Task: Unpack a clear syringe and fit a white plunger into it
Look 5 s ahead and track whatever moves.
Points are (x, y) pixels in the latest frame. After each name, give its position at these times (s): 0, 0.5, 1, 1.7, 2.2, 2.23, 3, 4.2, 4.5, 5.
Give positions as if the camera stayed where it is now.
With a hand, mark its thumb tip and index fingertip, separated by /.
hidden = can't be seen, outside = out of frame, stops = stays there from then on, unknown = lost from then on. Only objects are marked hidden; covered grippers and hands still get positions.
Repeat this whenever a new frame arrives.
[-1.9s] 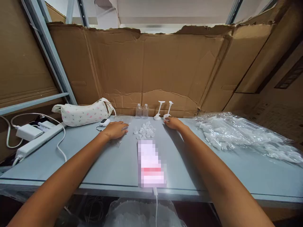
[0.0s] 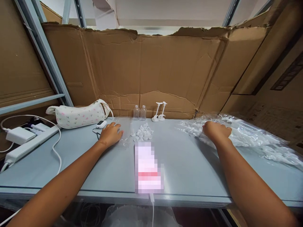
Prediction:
clear plastic bag: (225, 128) (207, 119) (174, 116) (156, 132) (158, 131) (158, 131) (165, 128) (165, 119) (166, 120) (168, 118)
clear syringe with white plunger: hidden (197, 117) (171, 117) (156, 135) (158, 132) (158, 132) (159, 131) (156, 126) (156, 126) (154, 127)
left hand: (122, 131)/(120, 127) (125, 128)/(126, 126) (137, 131)/(140, 120) (140, 139)/(143, 131) (140, 138)/(143, 146) (141, 138)/(144, 146) (148, 143)/(152, 129) (147, 143)/(142, 116) (144, 140)/(142, 118) (150, 149)/(145, 120)
right hand: (205, 126)/(206, 128) (211, 114)/(210, 116) (189, 114)/(186, 116) (171, 126)/(170, 130) (177, 122)/(174, 124) (177, 122)/(174, 124) (175, 127)/(169, 126) (178, 117)/(171, 119) (175, 118)/(173, 121) (176, 117)/(178, 118)

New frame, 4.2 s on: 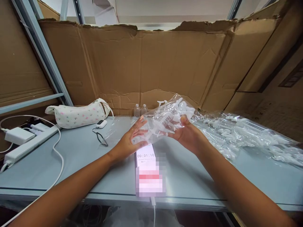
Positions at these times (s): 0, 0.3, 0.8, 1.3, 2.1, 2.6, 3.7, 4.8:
clear plastic bag: (166, 119) (167, 119) (169, 117) (171, 116) (192, 105) (186, 99) (188, 91) (197, 103)
clear syringe with white plunger: (156, 126) (157, 125) (154, 127) (154, 124) (137, 119) (132, 120) (135, 123) (148, 122)
small white nozzle tips: (186, 112) (186, 112) (187, 112) (187, 112) (199, 103) (188, 100) (144, 129) hidden
left hand: (147, 143)/(142, 116) (145, 140)/(142, 117) (150, 149)/(146, 119) (147, 138)/(153, 126) (130, 129)/(136, 119) (122, 127)/(130, 114) (127, 130)/(133, 119) (134, 132)/(141, 123)
right hand: (180, 117)/(172, 119) (177, 117)/(174, 121) (178, 116)/(180, 117) (179, 115)/(182, 116) (189, 107)/(194, 104) (179, 104)/(184, 100) (180, 98)/(183, 91) (194, 108)/(194, 104)

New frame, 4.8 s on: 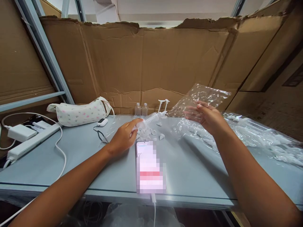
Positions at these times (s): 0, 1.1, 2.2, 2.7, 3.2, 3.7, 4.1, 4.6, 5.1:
clear plastic bag: (199, 102) (213, 99) (205, 103) (205, 102) (167, 115) (150, 115) (152, 108) (140, 127) (150, 148)
clear syringe with white plunger: (150, 120) (156, 135) (164, 139) (165, 141) (165, 145) stops
left hand: (135, 130)/(142, 121) (142, 142)/(150, 141) (151, 144)/(155, 142) (156, 149)/(155, 145) (144, 129)/(140, 118) (136, 122)/(133, 116) (137, 125)/(140, 117) (136, 124)/(130, 105) (145, 135)/(140, 112)
right hand: (196, 107)/(196, 103) (210, 105)/(210, 100) (201, 108)/(201, 105) (206, 103)/(204, 101) (177, 113)/(170, 110) (159, 128)/(157, 116) (158, 131)/(160, 113) (159, 145)/(155, 119) (159, 131)/(153, 118)

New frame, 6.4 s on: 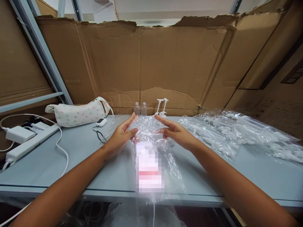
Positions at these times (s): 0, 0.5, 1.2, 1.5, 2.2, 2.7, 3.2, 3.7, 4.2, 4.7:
clear plastic bag: (154, 154) (145, 131) (149, 124) (147, 120) (143, 117) (121, 123) (119, 130) (117, 125) stops
clear syringe with white plunger: (163, 144) (163, 144) (163, 144) (163, 144) (163, 144) (163, 144) (163, 144) (163, 144) (164, 124) (169, 118)
left hand: (139, 128)/(135, 111) (141, 133)/(139, 119) (141, 135)/(144, 123) (138, 129)/(141, 119) (138, 133)/(135, 115) (112, 132)/(115, 120) (115, 132)/(117, 124) (132, 134)/(135, 132) (134, 131)/(140, 126) (132, 131)/(134, 124)
right hand: (160, 130)/(154, 115) (159, 131)/(152, 117) (162, 125)/(157, 112) (159, 130)/(152, 121) (158, 133)/(153, 117) (161, 126)/(156, 116) (161, 128)/(156, 125) (169, 151)/(156, 145) (161, 131)/(160, 121) (170, 118)/(173, 111)

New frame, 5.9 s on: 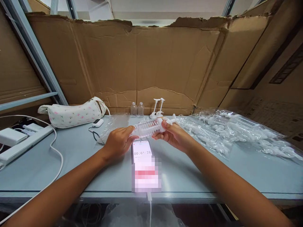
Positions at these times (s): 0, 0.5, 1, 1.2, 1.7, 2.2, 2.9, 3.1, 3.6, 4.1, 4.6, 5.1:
clear syringe with white plunger: (151, 128) (152, 126) (151, 127) (152, 127) (155, 127) (160, 122) (159, 122) (163, 118) (162, 119) stops
small clear syringe cap: hidden (130, 132) (130, 133) (134, 132) (133, 131) (133, 127) (133, 127) (132, 130) (134, 126) hidden hidden hidden
left hand: (137, 135)/(134, 135) (137, 134)/(135, 128) (137, 135)/(135, 128) (136, 129)/(134, 138) (136, 124)/(128, 136) (131, 124)/(128, 135) (132, 123)/(132, 132) (132, 130)/(129, 135) (131, 130)/(135, 125) (129, 139)/(136, 141) (130, 140)/(139, 140) (135, 150)/(144, 138)
right hand: (162, 121)/(156, 123) (163, 123)/(157, 119) (163, 122)/(157, 119) (162, 123)/(156, 120) (165, 130)/(161, 119) (168, 119)/(164, 115) (166, 118)/(162, 115) (170, 115)/(166, 114) (169, 115)/(165, 114) stops

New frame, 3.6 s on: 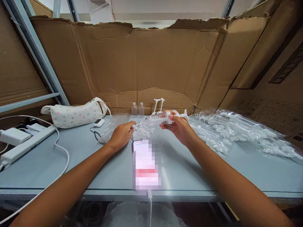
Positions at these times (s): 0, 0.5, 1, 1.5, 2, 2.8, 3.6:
clear syringe with white plunger: (162, 119) (162, 119) (162, 118) (161, 119) (162, 119) (151, 130) (146, 133)
left hand: (132, 130)/(136, 125) (130, 138)/(137, 141) (130, 140)/(139, 140) (136, 149)/(144, 137) (149, 180)/(160, 146) (141, 141)/(141, 128) (145, 143)/(145, 133)
right hand: (169, 115)/(165, 114) (168, 116)/(164, 114) (168, 116)/(164, 114) (167, 116)/(163, 115) (167, 117)/(164, 114) (161, 122)/(152, 122) (165, 117)/(154, 118)

